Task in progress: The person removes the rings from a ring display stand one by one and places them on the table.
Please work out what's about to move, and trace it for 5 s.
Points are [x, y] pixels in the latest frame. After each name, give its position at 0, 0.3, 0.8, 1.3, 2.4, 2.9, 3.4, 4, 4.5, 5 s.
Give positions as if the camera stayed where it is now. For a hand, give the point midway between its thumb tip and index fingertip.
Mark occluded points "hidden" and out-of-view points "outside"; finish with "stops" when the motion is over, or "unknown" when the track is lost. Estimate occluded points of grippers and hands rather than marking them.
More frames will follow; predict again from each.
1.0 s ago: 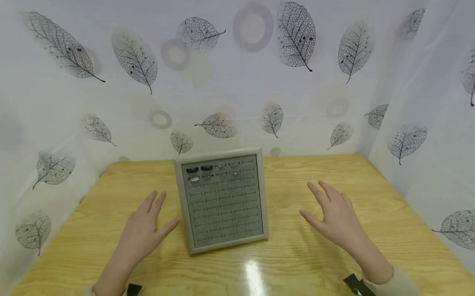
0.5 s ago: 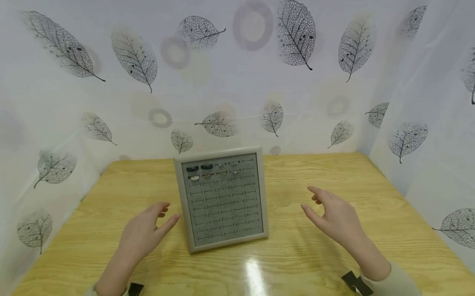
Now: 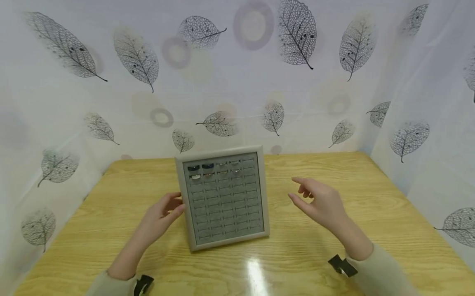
silver ring: [235, 163] [235, 163] [235, 163] [235, 163] [235, 163] [237, 165] [258, 173] [283, 180] [284, 193] [285, 204]
left hand: [183, 200] [184, 197] [192, 197] stops
right hand: [291, 188] [276, 180] [258, 174] [241, 167] [234, 163] [239, 165] [261, 175] [283, 184] [287, 197] [286, 207]

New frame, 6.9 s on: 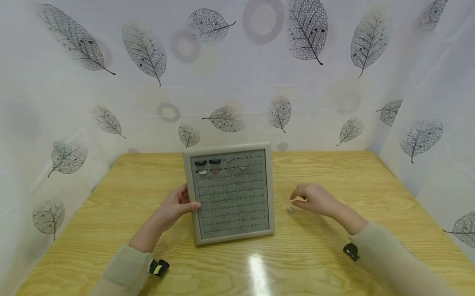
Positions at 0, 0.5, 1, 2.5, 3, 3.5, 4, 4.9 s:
thin silver ring with stone: [243, 167] [243, 167] [243, 167] [243, 167] [243, 168] [242, 168] [243, 169] [259, 176]
right hand: [292, 203] [291, 193] [276, 184] [242, 170] [243, 169] [243, 169] [246, 171] [262, 181]

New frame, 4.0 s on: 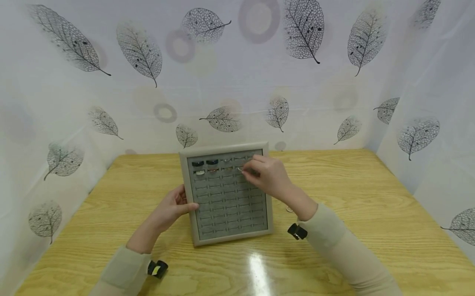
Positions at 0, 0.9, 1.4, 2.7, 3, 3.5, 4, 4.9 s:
thin silver ring with stone: [240, 169] [257, 176] [285, 181] [305, 207] stops
right hand: [244, 171] [259, 181] [285, 184] [307, 212] [307, 211] [306, 209] [307, 210] [298, 200]

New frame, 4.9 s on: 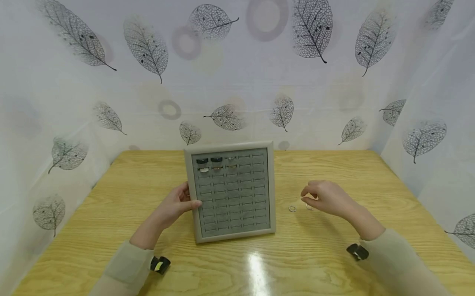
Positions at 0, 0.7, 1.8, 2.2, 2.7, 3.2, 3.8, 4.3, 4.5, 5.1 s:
silver ring with gem: [230, 157] [230, 157] [230, 157] [230, 157] [230, 159] [229, 159] [231, 159] [231, 161] [232, 162] [265, 183]
right hand: [302, 200] [289, 187] [250, 168] [235, 162] [230, 161] [231, 160] [233, 161] [236, 162] [237, 164] [268, 187]

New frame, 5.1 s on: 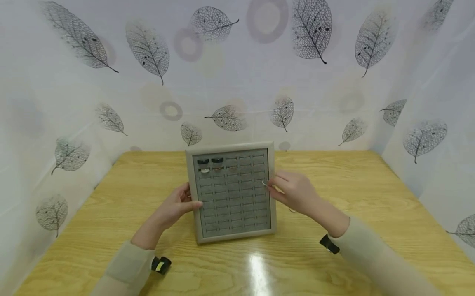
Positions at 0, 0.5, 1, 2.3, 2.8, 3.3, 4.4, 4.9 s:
silver ring with gem: [266, 183] [291, 196] [293, 213] [296, 224] stops
right hand: [268, 187] [291, 200] [295, 216] [304, 227] [298, 220] [289, 209] [245, 180] [233, 170]

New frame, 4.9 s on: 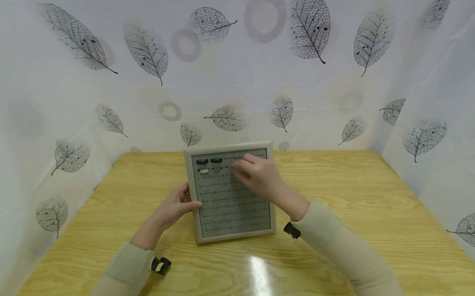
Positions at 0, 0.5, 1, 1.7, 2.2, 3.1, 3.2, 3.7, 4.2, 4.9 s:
thin gold ring: [231, 168] [230, 169] [230, 169] [231, 170] [245, 176] [292, 188] [296, 189] [307, 194] [310, 212] [311, 221]
right hand: [232, 170] [230, 169] [230, 169] [233, 170] [247, 178] [292, 193] [296, 195] [306, 201] [310, 216] [312, 225]

